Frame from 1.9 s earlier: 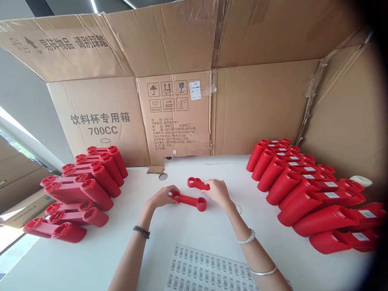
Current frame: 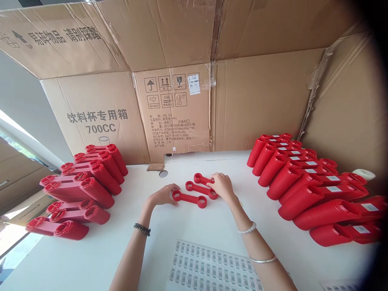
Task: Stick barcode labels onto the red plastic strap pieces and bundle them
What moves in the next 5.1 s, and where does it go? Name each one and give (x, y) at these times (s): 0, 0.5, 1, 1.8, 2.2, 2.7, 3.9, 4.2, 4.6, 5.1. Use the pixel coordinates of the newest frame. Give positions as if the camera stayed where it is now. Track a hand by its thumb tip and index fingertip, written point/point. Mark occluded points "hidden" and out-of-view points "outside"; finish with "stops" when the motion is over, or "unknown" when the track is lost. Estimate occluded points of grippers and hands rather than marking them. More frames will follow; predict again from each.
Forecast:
barcode label sheet: (221, 270) (221, 270) (221, 270) (221, 270) (221, 270) (221, 270) (221, 270) (221, 270) (237, 290) (234, 265)
left hand: (177, 206)/(179, 192) (178, 205)/(180, 192) (178, 206)/(179, 192) (176, 207)/(179, 192) (177, 205)/(179, 192) (177, 205)/(180, 192) (178, 195)/(178, 189) (173, 182)/(173, 177) (202, 273)/(207, 258) outside/(239, 258)
right hand: (210, 183)/(211, 184) (208, 183)/(209, 184) (208, 181)/(209, 182) (189, 199)/(190, 196) (188, 201)/(189, 195) (197, 187)/(198, 186) (208, 183)/(210, 181) (215, 168)/(210, 171) (223, 263)/(226, 268) (250, 265)/(246, 259)

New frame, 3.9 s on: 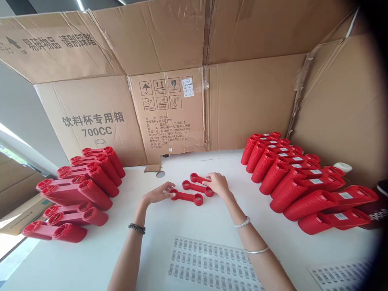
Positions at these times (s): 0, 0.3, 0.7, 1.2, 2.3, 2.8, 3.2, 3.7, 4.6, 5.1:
barcode label sheet: (218, 265) (218, 265) (224, 259) (219, 234) (201, 227) (201, 228) (201, 229) (202, 227) (201, 235) (205, 235)
left hand: (176, 194)/(175, 188) (170, 181)/(170, 176) (199, 266)/(204, 251) (239, 282)/(234, 250) (211, 257)/(208, 251) (210, 258)/(207, 255) (208, 257)/(205, 257) (204, 258)/(203, 253) outside/(216, 262) (214, 289)/(210, 240)
right hand: (204, 181)/(206, 179) (209, 166)/(204, 169) (218, 254)/(221, 258) (243, 255)/(240, 250) (238, 260)/(240, 257) (236, 256)/(244, 261) (235, 260)/(242, 260) (242, 251)/(249, 254) (217, 267)/(215, 259) (215, 261)/(215, 262)

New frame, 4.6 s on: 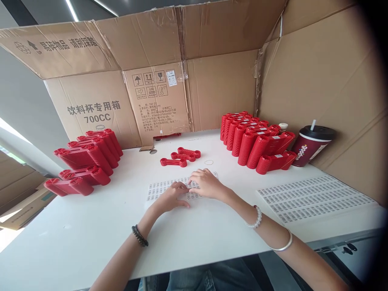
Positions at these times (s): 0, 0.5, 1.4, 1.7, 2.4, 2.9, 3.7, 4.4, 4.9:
small white barcode label: hidden hidden hidden hidden hidden hidden (194, 176) (204, 108) (201, 113)
small white barcode label: hidden hidden (184, 174) (185, 177) (197, 163) (185, 172) (193, 167) (216, 94) (208, 101)
left hand: (192, 206)/(192, 194) (189, 206)/(188, 182) (188, 203)/(179, 170) (188, 203)/(179, 170) (189, 203)/(181, 171) (189, 204)/(182, 172) (189, 201)/(185, 174) (168, 164)/(169, 157) (167, 165)/(169, 163)
right hand: (190, 191)/(190, 187) (190, 192)/(191, 194) (198, 192)/(185, 177) (198, 193)/(186, 179) (199, 185)/(195, 163) (202, 191)/(187, 173) (202, 176)/(197, 167) (223, 105)/(215, 98) (217, 110)/(209, 104)

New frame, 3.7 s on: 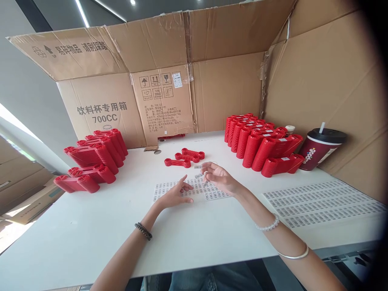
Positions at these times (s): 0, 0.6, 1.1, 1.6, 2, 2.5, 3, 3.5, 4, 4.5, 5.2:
stack of red plastic straps: (178, 163) (178, 163) (179, 162) (178, 163) (183, 158) (181, 160) (174, 166) (171, 172) (171, 173) (170, 172) (169, 168)
small white barcode label: (198, 175) (210, 108) (206, 113) (204, 116) hidden hidden hidden hidden hidden hidden hidden
small white barcode label: (198, 167) (223, 95) (214, 102) (210, 108) (199, 124) (189, 121) (177, 123) (169, 133) (168, 135) (166, 136) (171, 130)
left hand: (193, 201)/(189, 174) (172, 164)/(173, 157) (171, 165)/(172, 163) (171, 166)/(172, 165) (178, 166)/(178, 166) (178, 166)/(178, 167) (171, 175)/(176, 176) (170, 175)/(176, 175) (170, 176)/(175, 175) stops
right hand: (207, 175)/(202, 167) (229, 106)/(221, 98) (222, 111)/(215, 104) (219, 112)/(211, 109) (189, 134)/(198, 124) (182, 142)/(188, 124) (177, 149)/(177, 127) (174, 161)/(170, 135) (173, 163)/(168, 137) (174, 162)/(167, 140) (174, 153)/(170, 132)

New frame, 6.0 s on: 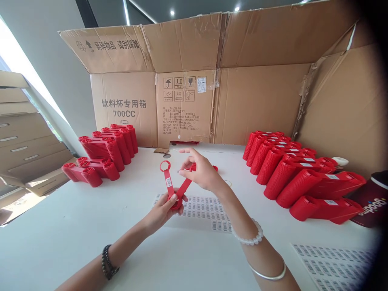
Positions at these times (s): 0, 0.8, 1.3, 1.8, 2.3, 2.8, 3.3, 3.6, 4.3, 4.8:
small white barcode label: hidden hidden hidden (182, 140) (180, 145) (181, 164) (183, 183) (185, 185) stops
right hand: (180, 172)/(177, 153) (183, 183)/(184, 156) (187, 178)/(181, 155) (185, 170)/(184, 143) (188, 165)/(180, 146) (183, 167)/(182, 169) (183, 180)/(185, 183) (186, 182)/(189, 185) (188, 182)/(189, 187) (189, 181)/(190, 186)

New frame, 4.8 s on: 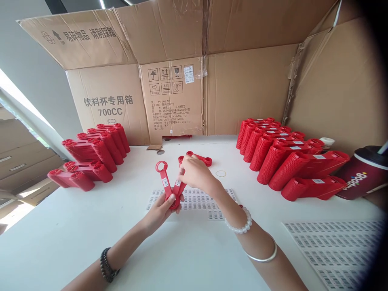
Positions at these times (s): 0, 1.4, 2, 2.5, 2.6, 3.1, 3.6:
stack of red plastic straps: (173, 188) (188, 175) stops
small white barcode label: (165, 182) (180, 172) (181, 172) (181, 172) (181, 172) (180, 172) (178, 173)
left hand: (174, 194)/(182, 196) (191, 181)/(193, 185) stops
right hand: (182, 176)/(183, 181) (213, 215)/(213, 218) (219, 210)/(206, 196) (235, 225)/(223, 192) (231, 220)/(217, 190) (223, 220)/(214, 189) (207, 133)/(212, 135)

